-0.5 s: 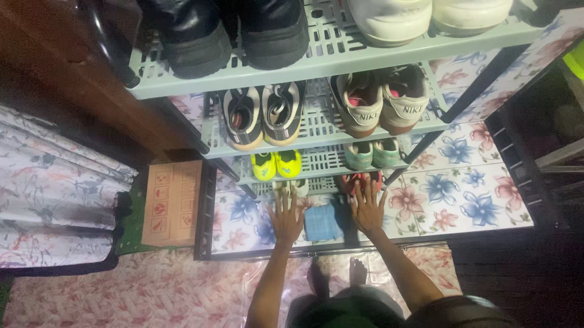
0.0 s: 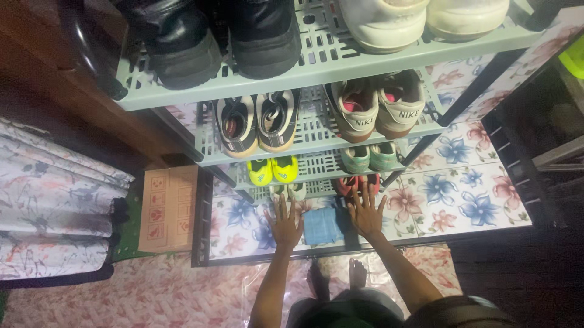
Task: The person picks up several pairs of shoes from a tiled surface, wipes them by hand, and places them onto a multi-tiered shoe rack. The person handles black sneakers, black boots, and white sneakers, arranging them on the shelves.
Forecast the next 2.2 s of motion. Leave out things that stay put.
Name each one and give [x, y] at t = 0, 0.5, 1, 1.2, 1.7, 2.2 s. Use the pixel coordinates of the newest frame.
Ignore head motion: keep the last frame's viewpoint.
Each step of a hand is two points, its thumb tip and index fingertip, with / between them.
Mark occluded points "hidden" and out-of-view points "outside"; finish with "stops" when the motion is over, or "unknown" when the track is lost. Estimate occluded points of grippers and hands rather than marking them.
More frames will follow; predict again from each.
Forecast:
left hand: [303, 215]/[292, 193] [315, 217]/[296, 192] [303, 187]/[284, 163] [294, 157]/[271, 128] [339, 108]/[308, 52] [338, 108]/[303, 55]
right hand: [348, 203]/[353, 183] [355, 205]/[357, 183] [379, 195]/[375, 170] [395, 165]/[395, 133] [334, 101]/[355, 37] [331, 102]/[354, 46]

